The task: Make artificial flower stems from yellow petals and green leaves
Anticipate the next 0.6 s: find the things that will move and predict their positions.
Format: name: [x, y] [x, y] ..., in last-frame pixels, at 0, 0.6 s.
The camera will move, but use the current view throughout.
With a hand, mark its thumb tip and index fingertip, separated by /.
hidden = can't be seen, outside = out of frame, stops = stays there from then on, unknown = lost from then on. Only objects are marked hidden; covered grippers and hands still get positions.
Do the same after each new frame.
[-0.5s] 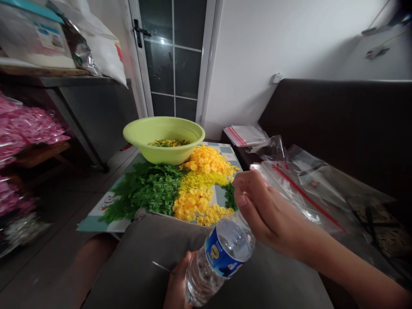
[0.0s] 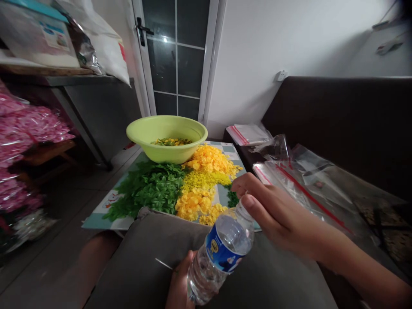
right hand: [240, 199]/[232, 199] [253, 218]/[251, 217]

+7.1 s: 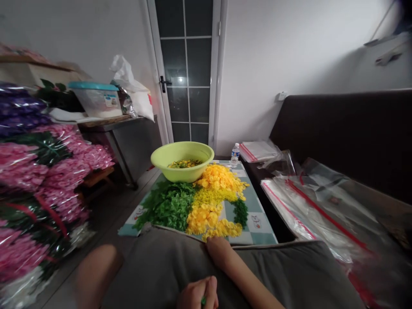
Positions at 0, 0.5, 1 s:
grey cushion: [222, 275] [211, 266] [210, 252]
right hand: [206, 253]/[208, 246] [195, 235]/[195, 235] [217, 236]/[212, 236]

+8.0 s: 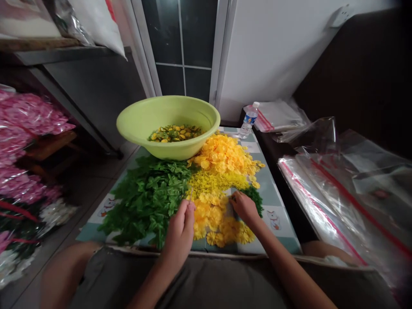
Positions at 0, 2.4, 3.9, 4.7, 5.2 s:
needle tool with green handle: hidden hidden [200, 207] [218, 221] [218, 221]
right hand: [230, 199]/[232, 197] [204, 216]/[204, 220] [227, 168]/[229, 171] [225, 209]/[223, 210] [223, 207]/[222, 209]

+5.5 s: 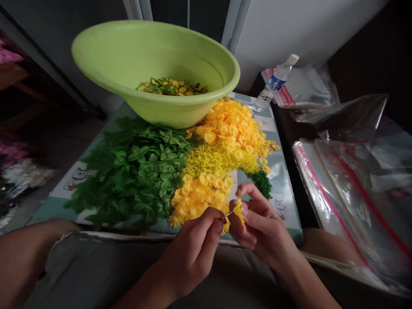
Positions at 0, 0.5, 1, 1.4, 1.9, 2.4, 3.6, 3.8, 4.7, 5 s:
needle tool with green handle: [227, 216] [217, 220] [212, 231] [209, 228] [214, 212] [221, 207] [222, 203] [221, 203] [222, 213] [222, 210]
yellow fabric petal: [238, 210] [221, 221] [217, 234] [218, 223] [216, 210] [220, 209] [215, 213] [214, 214] [213, 212] hidden
left hand: [221, 222]/[228, 234] [216, 225]/[220, 220] [217, 235]/[222, 222] [219, 230]/[222, 220] [216, 214]/[215, 207] [221, 213]/[224, 210] [218, 214]/[219, 213] [217, 217]/[217, 215] [217, 218]/[218, 207] [218, 212]/[223, 220]
right hand: [239, 208]/[239, 197] [224, 221]/[225, 218] [218, 235]/[215, 232] [224, 238]/[218, 214] [222, 219]/[219, 209] [225, 217]/[219, 209] [226, 220]/[214, 218] [227, 220]/[214, 217] [251, 199]/[251, 204] [252, 190]/[254, 178]

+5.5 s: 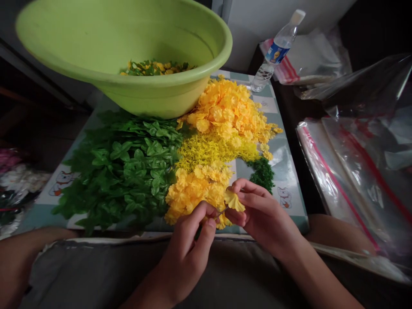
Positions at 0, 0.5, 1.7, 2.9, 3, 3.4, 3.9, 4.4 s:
needle tool with green handle: [212, 216] [206, 220] [175, 210] [189, 231] [190, 233] [179, 209] [217, 231] hidden
yellow fabric petal: [234, 201] [211, 218] [178, 234] hidden hidden hidden hidden hidden
green fabric leaf: hidden hidden hidden hidden hidden [208, 174] [235, 223] [212, 219]
left hand: [213, 216]/[218, 230] [206, 219]/[211, 209] [174, 216]/[179, 233] [181, 235]/[189, 254] [183, 235]/[191, 255] [173, 218]/[179, 235] [210, 229]/[214, 252] [208, 224]/[217, 229]
right hand: [235, 195]/[235, 195] [214, 224]/[214, 214] [176, 176]/[170, 181] [170, 189]/[172, 181] [171, 185]/[172, 184] [201, 180]/[198, 190] [234, 225]/[240, 247] [219, 228]/[221, 220]

